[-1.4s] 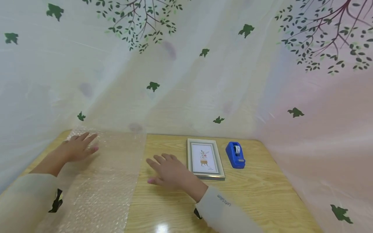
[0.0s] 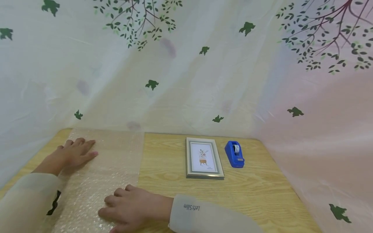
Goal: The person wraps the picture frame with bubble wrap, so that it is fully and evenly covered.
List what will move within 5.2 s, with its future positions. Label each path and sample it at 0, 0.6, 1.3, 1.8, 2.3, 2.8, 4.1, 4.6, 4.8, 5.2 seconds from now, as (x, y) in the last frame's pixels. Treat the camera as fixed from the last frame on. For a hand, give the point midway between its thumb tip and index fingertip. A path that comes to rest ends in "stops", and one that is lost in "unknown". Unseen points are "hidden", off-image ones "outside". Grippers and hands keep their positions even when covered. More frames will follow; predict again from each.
clear bubble wrap sheet: (101, 176) (103, 178) (106, 180) (110, 179) (113, 178) (119, 178) (137, 177) (145, 178) (147, 178) (149, 176)
left hand: (96, 146) (97, 147) (100, 148) (104, 148) (108, 149) (113, 149) (132, 148) (138, 148) stops
right hand: (105, 225) (108, 226) (113, 226) (119, 225) (125, 225) (129, 226) (150, 225) (160, 221) (165, 219) (169, 214)

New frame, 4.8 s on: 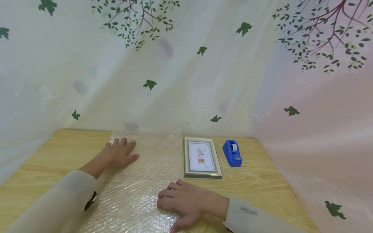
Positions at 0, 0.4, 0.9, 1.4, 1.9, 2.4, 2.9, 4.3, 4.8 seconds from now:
clear bubble wrap sheet: (146, 176) (146, 175) (142, 174) (138, 175) (137, 175) (136, 176) stops
left hand: (137, 148) (139, 148) (135, 150) (127, 155) (121, 160) (115, 166) (108, 171) (103, 175) (102, 166)
right hand: (164, 218) (168, 214) (171, 207) (172, 205) (175, 202) (179, 199) (180, 196) (182, 191) (182, 191)

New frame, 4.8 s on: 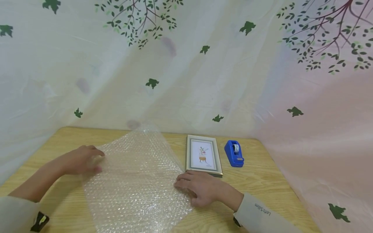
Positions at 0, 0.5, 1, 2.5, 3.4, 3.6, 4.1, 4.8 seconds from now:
right hand: (183, 191) (183, 191) (184, 191) (188, 182) (206, 140) (210, 137) (213, 137) (212, 140)

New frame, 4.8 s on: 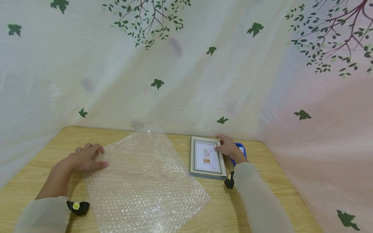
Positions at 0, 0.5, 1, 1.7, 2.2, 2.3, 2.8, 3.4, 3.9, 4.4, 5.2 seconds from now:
picture frame with plant print: (207, 157) (207, 157) (207, 156) (207, 153) (208, 152) (208, 152) (211, 150) (210, 143) (196, 147) (173, 155) (144, 172)
right hand: (216, 142) (215, 142) (216, 139) (219, 132) (221, 129) (222, 129) (226, 125) (228, 118) (213, 120) (192, 127) (164, 143)

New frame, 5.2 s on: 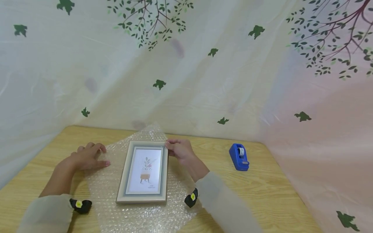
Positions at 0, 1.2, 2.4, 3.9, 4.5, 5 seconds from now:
picture frame with plant print: (145, 171) (138, 177) (139, 176) (141, 173) (139, 174) (138, 176)
right hand: (165, 143) (158, 150) (161, 152) stops

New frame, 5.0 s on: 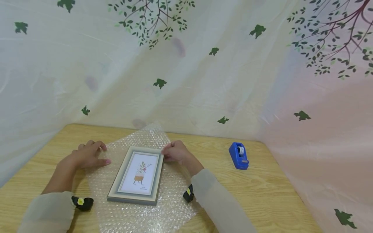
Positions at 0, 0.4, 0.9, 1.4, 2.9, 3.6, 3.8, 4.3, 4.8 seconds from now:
right hand: (163, 152) (163, 154) (163, 154) (165, 154) (192, 158) (199, 183) (201, 186) (201, 190) (196, 184)

